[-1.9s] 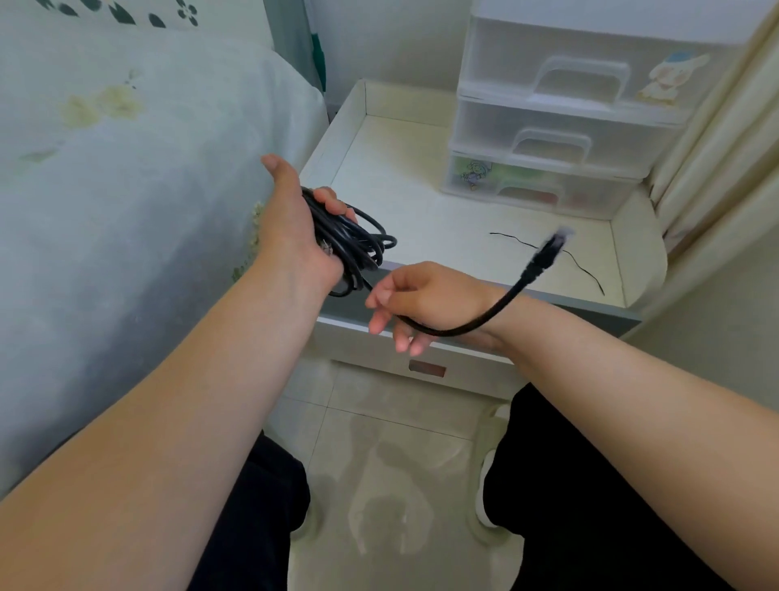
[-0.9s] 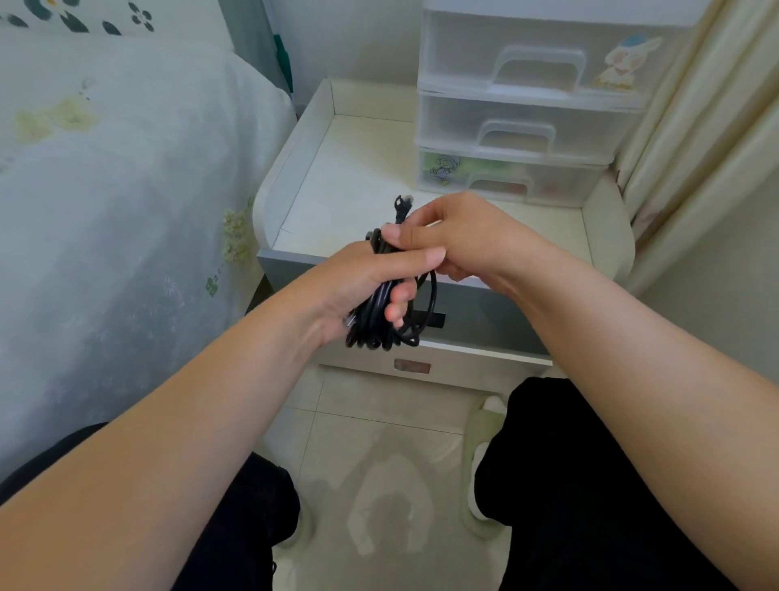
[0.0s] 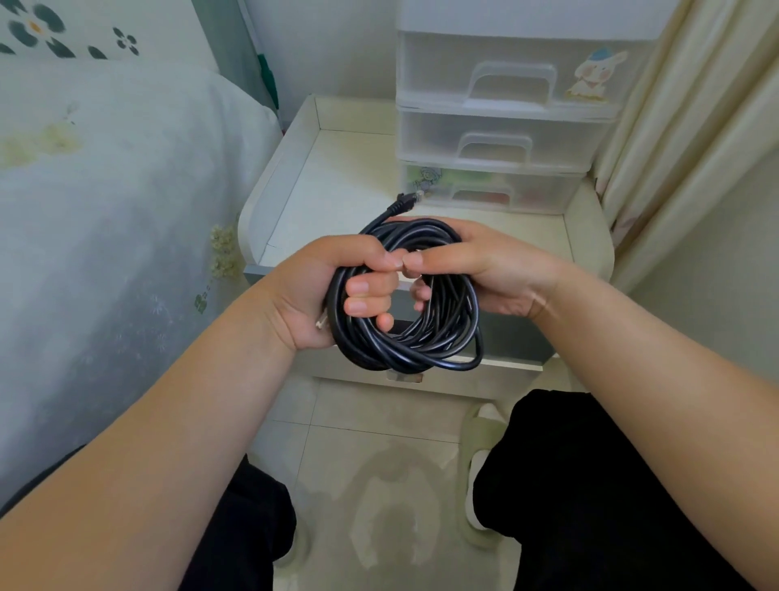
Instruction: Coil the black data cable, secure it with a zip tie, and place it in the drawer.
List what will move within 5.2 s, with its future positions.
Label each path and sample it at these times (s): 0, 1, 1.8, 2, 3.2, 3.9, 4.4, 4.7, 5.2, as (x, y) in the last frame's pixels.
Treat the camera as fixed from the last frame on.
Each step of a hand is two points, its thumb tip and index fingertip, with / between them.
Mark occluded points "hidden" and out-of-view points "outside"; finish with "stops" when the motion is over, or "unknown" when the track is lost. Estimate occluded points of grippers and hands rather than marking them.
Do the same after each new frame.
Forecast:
black data cable: (407, 295) (398, 284) (363, 224) (351, 205) (390, 218) (380, 227) (370, 290) (373, 289) (379, 279)
thin black twist tie: hidden (499, 247) (449, 168) (468, 155) (436, 225) (426, 228) (397, 252) (381, 265) (335, 225)
left hand: (401, 275)/(399, 272) (377, 269)/(379, 263) (340, 222)/(321, 192) (327, 205)/(294, 173) (386, 231)/(359, 195) (383, 228)/(363, 224) (366, 286)/(362, 288) (371, 287)/(368, 287) (375, 261)/(362, 255)
right hand: (401, 266)/(387, 256) (500, 249)/(507, 237) (428, 167)/(437, 178) (445, 158)/(450, 173) (381, 226)/(363, 209) (379, 236)/(380, 225) (375, 257)/(368, 254) (381, 259)/(371, 260) (379, 258)/(356, 214)

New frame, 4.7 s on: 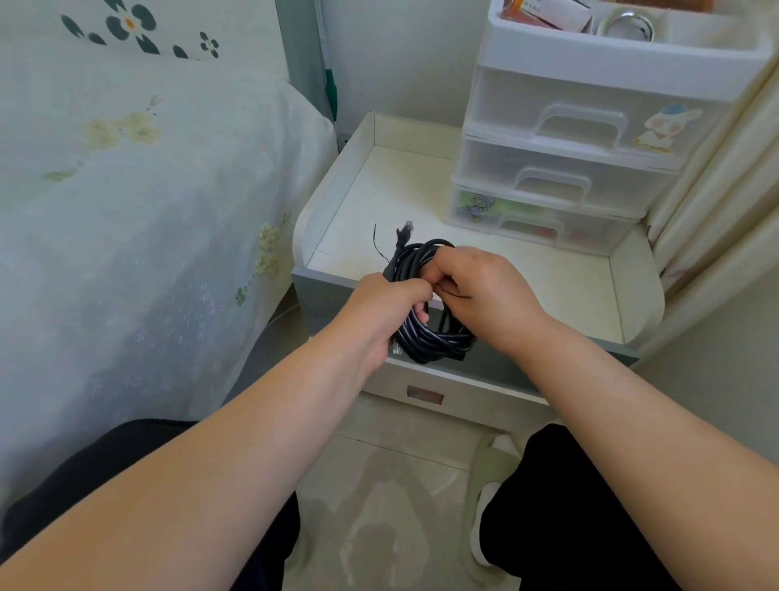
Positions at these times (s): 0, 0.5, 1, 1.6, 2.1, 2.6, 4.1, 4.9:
black data cable: (426, 307) (434, 298) (427, 292) (411, 333) (403, 335) (414, 307) (430, 273) (428, 293)
thin black twist tie: (436, 285) (399, 241) (429, 254) (429, 275) (429, 293) (423, 268) (467, 267) (444, 276)
left hand: (423, 305)/(423, 305) (432, 280)/(420, 273) (437, 287)/(415, 283) (438, 310)/(408, 310) (416, 307)/(396, 303) (401, 294)/(388, 298) (416, 279)/(416, 280) (401, 289)/(404, 288)
right hand: (437, 280)/(428, 279) (438, 278)/(423, 234) (430, 293)/(419, 233) (417, 286)/(396, 237) (409, 286)/(420, 273) (412, 269)/(425, 285) (445, 268)/(448, 297) (436, 278)/(450, 303)

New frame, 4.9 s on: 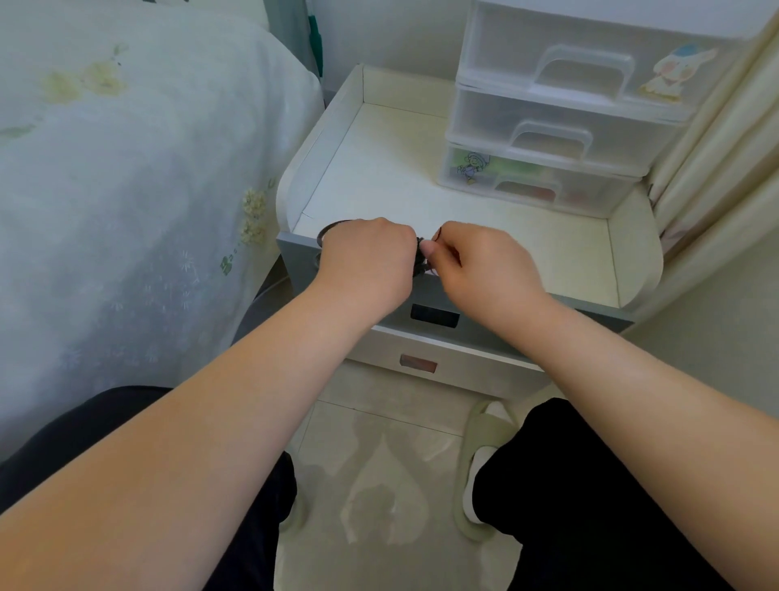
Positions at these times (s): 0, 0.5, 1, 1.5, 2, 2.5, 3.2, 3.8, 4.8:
black data cable: (419, 256) (415, 259) (426, 269) (430, 278) (442, 244) (445, 286) (459, 226) (500, 206) (471, 148)
thin black twist tie: (435, 236) (429, 247) hidden hidden hidden (452, 207) hidden hidden hidden
translucent plastic drawer with rabbit sticker: (588, 59) (588, 59) (588, 59) (588, 59) (588, 59) (588, 59) (588, 59) (598, 71) (621, 44)
left hand: (390, 252)/(393, 251) (398, 253)/(387, 251) (412, 259)/(398, 261) (421, 256)/(408, 262) (431, 237)/(423, 248) (453, 263)/(435, 260) (458, 208)/(441, 211) (496, 186)/(474, 190) (454, 97)/(482, 130)
right hand: (426, 238)/(441, 265) (426, 249)/(432, 232) (426, 252)/(449, 253) (428, 247)/(450, 253) (446, 220)/(474, 247) (452, 227)/(444, 209) (557, 60)/(541, 92) (563, 112)/(562, 83) (503, 164)/(498, 62)

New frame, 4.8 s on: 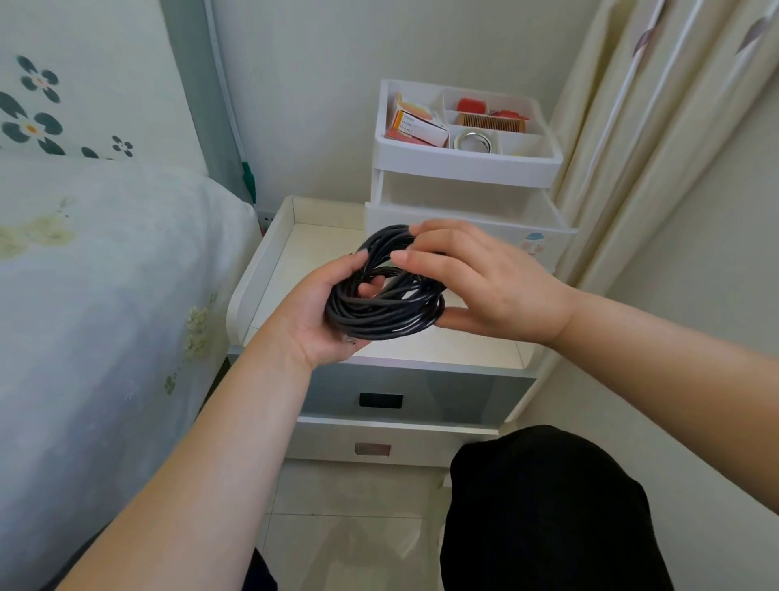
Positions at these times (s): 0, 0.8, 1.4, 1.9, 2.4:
black data cable: (387, 285) (448, 189) (433, 207) (426, 189) (426, 189)
translucent plastic drawer with rabbit sticker: (469, 225) (469, 225) (462, 231) (460, 208) (453, 194)
left hand: (370, 249)/(392, 268) (331, 232)/(370, 264) (342, 243)/(367, 277) (347, 242)/(365, 265) (356, 245)/(373, 268)
right hand: (410, 294)/(394, 243) (451, 204)/(455, 148) (444, 234)/(447, 192) (455, 187)/(455, 184) (454, 171)/(470, 150)

